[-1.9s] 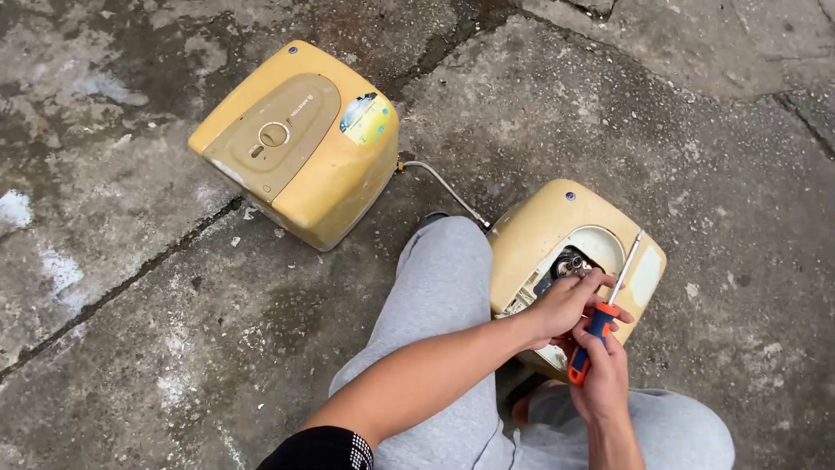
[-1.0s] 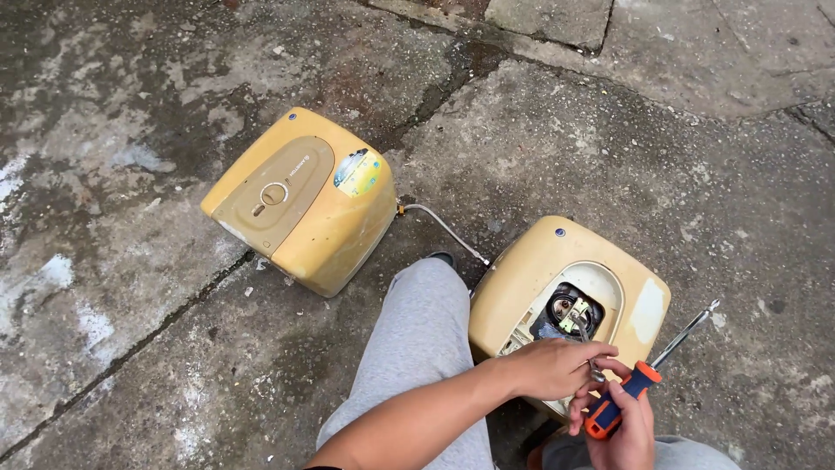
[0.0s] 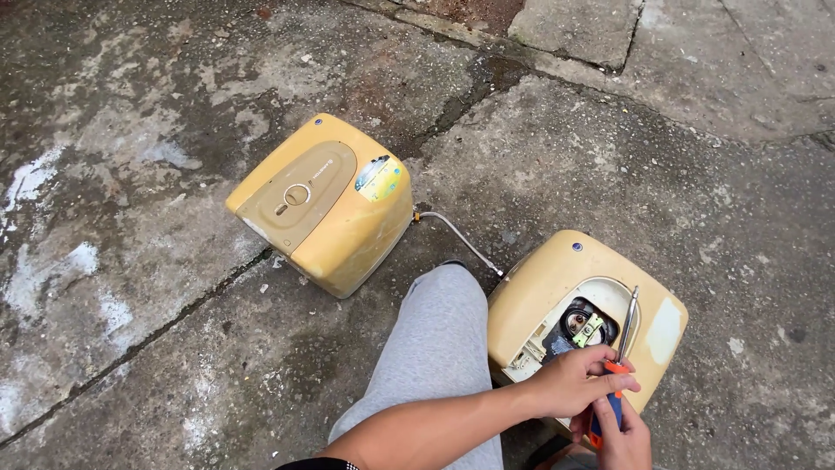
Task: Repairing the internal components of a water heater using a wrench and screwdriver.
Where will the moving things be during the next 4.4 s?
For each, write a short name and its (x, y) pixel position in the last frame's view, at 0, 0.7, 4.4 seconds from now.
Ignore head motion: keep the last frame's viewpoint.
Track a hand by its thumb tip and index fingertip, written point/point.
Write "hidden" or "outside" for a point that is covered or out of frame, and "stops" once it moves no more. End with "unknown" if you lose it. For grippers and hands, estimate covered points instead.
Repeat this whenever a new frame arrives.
orange and blue screwdriver: (613, 381) (273, 179) (307, 209)
silver combination wrench: (644, 387) (695, 383) hidden
left hand: (624, 382)/(626, 373) (285, 194)/(270, 183) unknown
right hand: (601, 399)/(587, 399) (710, 425)/(702, 409) outside

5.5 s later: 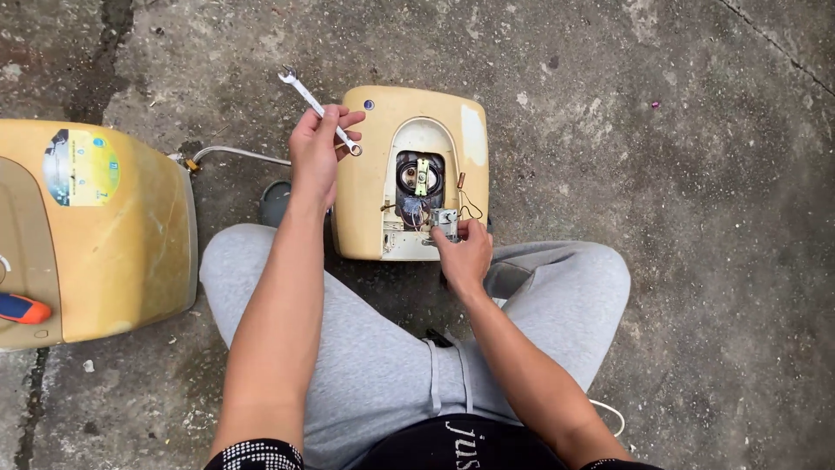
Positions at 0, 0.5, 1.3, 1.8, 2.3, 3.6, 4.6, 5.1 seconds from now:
silver combination wrench: (321, 111) (313, 82) (330, 91) (344, 94) (403, 125) (442, 272) stops
grey thermostat with wires: (444, 225) (428, 210) (425, 210) (424, 214) stops
left hand: (332, 112)/(346, 111) (312, 66)/(330, 67) (328, 75)/(344, 70) (351, 82)/(363, 86) (404, 135)/(398, 153) (436, 271)/(434, 270) (433, 267)/(429, 271) (433, 264)/(429, 270)
right hand: (438, 231)/(457, 234) (418, 216)/(438, 220) (411, 217)/(439, 218) (490, 195)/(489, 193) (466, 199)/(463, 203) (459, 206)/(459, 217) (460, 207)/(449, 210) (459, 212)/(442, 206)

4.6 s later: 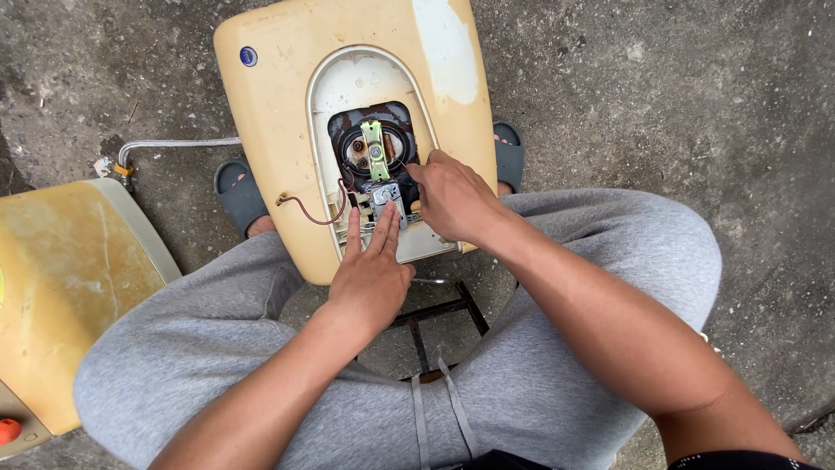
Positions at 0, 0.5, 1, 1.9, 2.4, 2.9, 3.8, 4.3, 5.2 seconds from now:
silver combination wrench: (415, 281) (416, 280) hidden hidden hidden (426, 281) (416, 266) (328, 202) (346, 192)
left hand: (401, 278)/(401, 274) (399, 277)/(400, 276) (397, 280)/(395, 274) (398, 282)/(398, 271) (403, 278)/(399, 268) (398, 276)/(398, 267) (397, 263)/(397, 265) (316, 218)/(322, 232) (328, 203)/(333, 215)

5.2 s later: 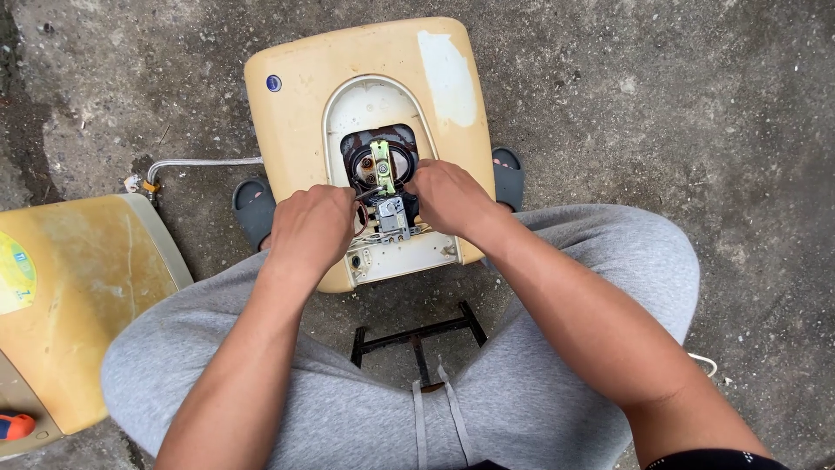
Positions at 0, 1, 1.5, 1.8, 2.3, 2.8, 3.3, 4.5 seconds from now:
silver combination wrench: (357, 197) (354, 195) (362, 194) hidden hidden hidden hidden (339, 166)
left hand: (340, 207)/(345, 219) (348, 199)/(338, 224) (358, 195)/(343, 214) (366, 193)/(349, 211) (365, 195)/(353, 209) (364, 196)/(353, 209) (347, 199)/(351, 205) (324, 169)/(322, 187)
right hand: (431, 195)/(420, 202) (429, 197)/(419, 199) (429, 195)/(420, 201) (426, 197)/(416, 202) (428, 197)/(415, 201) (426, 195)/(412, 202) (421, 193)/(411, 201) (418, 188)/(398, 169)

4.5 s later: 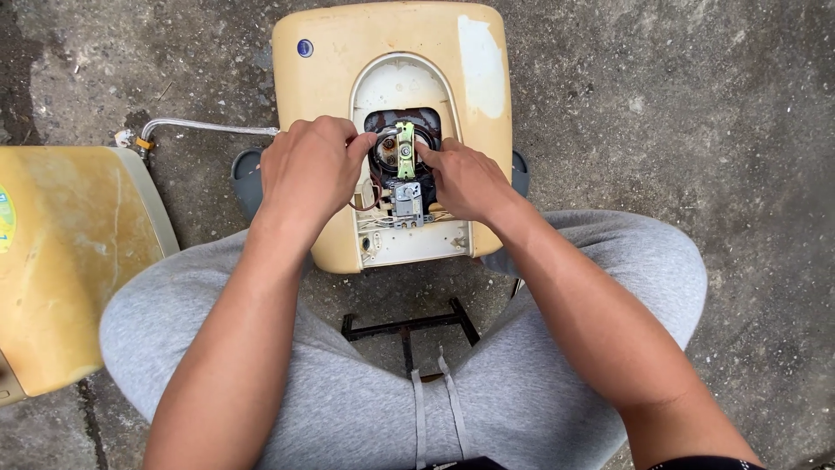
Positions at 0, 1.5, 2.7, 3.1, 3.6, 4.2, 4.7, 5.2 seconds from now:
silver combination wrench: (374, 137) (356, 123) (340, 106) (350, 109) (341, 102) (342, 102) (312, 103) (320, 107)
left hand: (361, 137)/(352, 157) (348, 136)/(338, 156) (352, 136)/(346, 136) (357, 137)/(350, 140) (363, 129)/(352, 134) (370, 134)/(344, 135) (334, 127)/(325, 129) (331, 128)/(316, 135)
right hand: (442, 172)/(422, 151) (429, 171)/(418, 151) (421, 182)/(416, 147) (410, 186)/(417, 148) (405, 204)/(411, 149) (403, 206)/(410, 148) (403, 201)/(416, 144) (406, 171)/(408, 190)

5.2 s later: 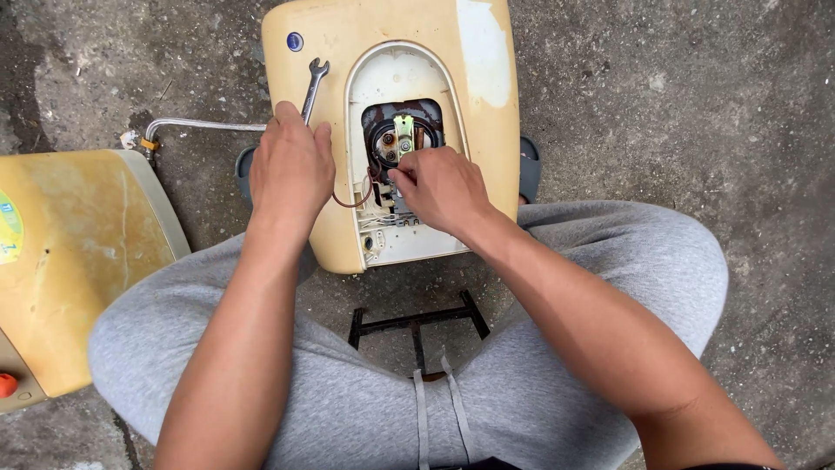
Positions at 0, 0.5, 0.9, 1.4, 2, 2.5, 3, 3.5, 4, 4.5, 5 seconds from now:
silver combination wrench: (308, 107) (447, 88) (431, 135) (419, 138) (416, 141) (411, 144) (412, 145) (410, 146) (414, 146) (429, 145) (431, 160)
left hand: (321, 128)/(306, 136) (380, 144)/(374, 130) (367, 169)/(353, 161) (361, 162)/(358, 165) (373, 177)/(361, 163) (367, 177)/(365, 166) (372, 171)/(370, 161) (373, 169)/(370, 159) (381, 175)/(364, 165) (378, 205)/(348, 186) (335, 188)/(336, 194)
right hand: (400, 171)/(403, 190) (437, 76)/(433, 111) (434, 144)/(436, 163) (421, 153)/(417, 169) (423, 153)/(420, 170) (417, 156)/(418, 174) (415, 156)/(416, 174) (416, 154)/(415, 172) (418, 156)/(419, 174) (445, 152)/(439, 163) (444, 164)/(443, 179)

